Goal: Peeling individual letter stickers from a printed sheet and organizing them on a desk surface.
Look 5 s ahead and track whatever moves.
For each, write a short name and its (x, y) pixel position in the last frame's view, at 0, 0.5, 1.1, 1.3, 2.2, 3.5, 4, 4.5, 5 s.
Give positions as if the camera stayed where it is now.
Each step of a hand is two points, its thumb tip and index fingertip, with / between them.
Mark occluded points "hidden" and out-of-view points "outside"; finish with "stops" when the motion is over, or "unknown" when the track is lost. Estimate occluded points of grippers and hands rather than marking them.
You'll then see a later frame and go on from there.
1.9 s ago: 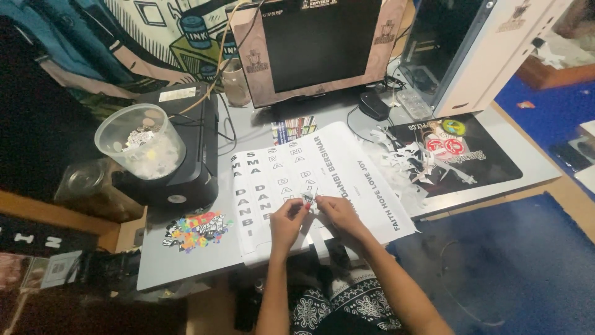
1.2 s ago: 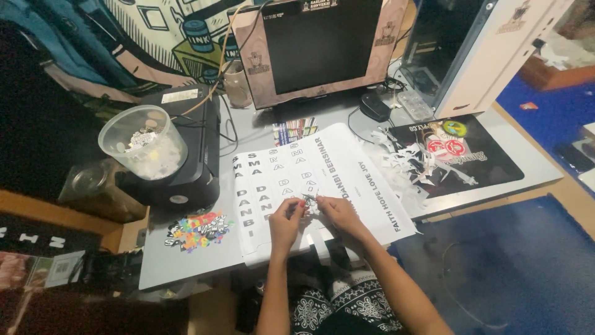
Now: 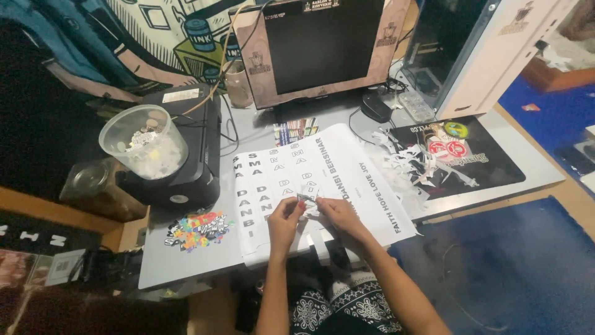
left hand: (306, 200)/(302, 198) (302, 202)/(303, 202) (301, 201)/(301, 203) (300, 201)/(301, 203) (296, 200)/(299, 202) (304, 204)/(304, 208) (304, 203)/(304, 207) (301, 204)/(303, 205) (307, 205)/(308, 208)

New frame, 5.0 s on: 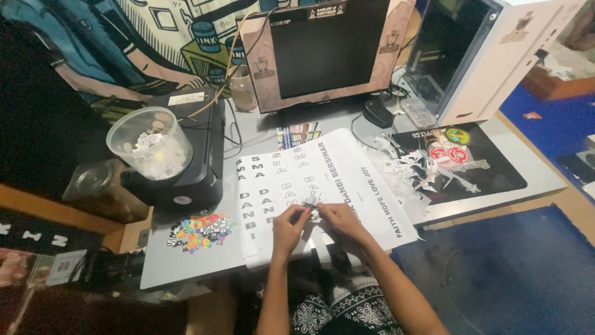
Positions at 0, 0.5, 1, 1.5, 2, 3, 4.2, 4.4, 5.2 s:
small black thread snips: (313, 206) (313, 205) (314, 206) (313, 205) (313, 205) (312, 204) (314, 205) (315, 205) (326, 201)
right hand: (317, 205)/(326, 221) (317, 205)/(325, 221) (318, 204)/(327, 220) (317, 203)/(327, 221) (314, 203)/(326, 221) (317, 201)/(326, 219) (319, 201)/(327, 220) (319, 202)/(326, 220) (312, 210)/(316, 214)

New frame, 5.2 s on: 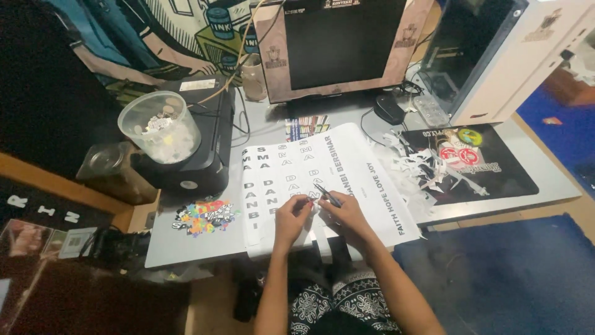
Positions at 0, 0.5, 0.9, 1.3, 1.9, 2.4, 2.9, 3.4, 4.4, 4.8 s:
small black thread snips: (328, 195) (329, 197) (329, 196) (329, 193) (326, 194) (329, 194) (333, 189) (325, 192) (316, 198) (318, 199)
small piece of letter sticker sheet: (316, 205) (316, 208) (316, 207) (317, 205) (312, 203) (315, 203) (317, 204) (312, 196) (307, 191) (307, 190)
cut-out letter sticker: hidden hidden (310, 201) (280, 193) (208, 212) (212, 214) hidden hidden hidden hidden
left hand: (312, 201)/(310, 197) (311, 201)/(312, 199) (313, 200)/(311, 200) (284, 192)/(281, 192) (212, 216)/(209, 214) (204, 217)/(199, 205) (310, 197)/(298, 191) (301, 198)/(298, 195) (304, 201)/(294, 189) (305, 200)/(298, 189)
right hand: (314, 204)/(318, 207) (315, 204)/(317, 203) (316, 200)/(316, 206) (322, 193)/(321, 201) (317, 198)/(319, 206) (319, 196)/(320, 203) (328, 189)/(320, 199) (323, 191)/(322, 194) (319, 196)/(317, 202) (320, 194)/(319, 204)

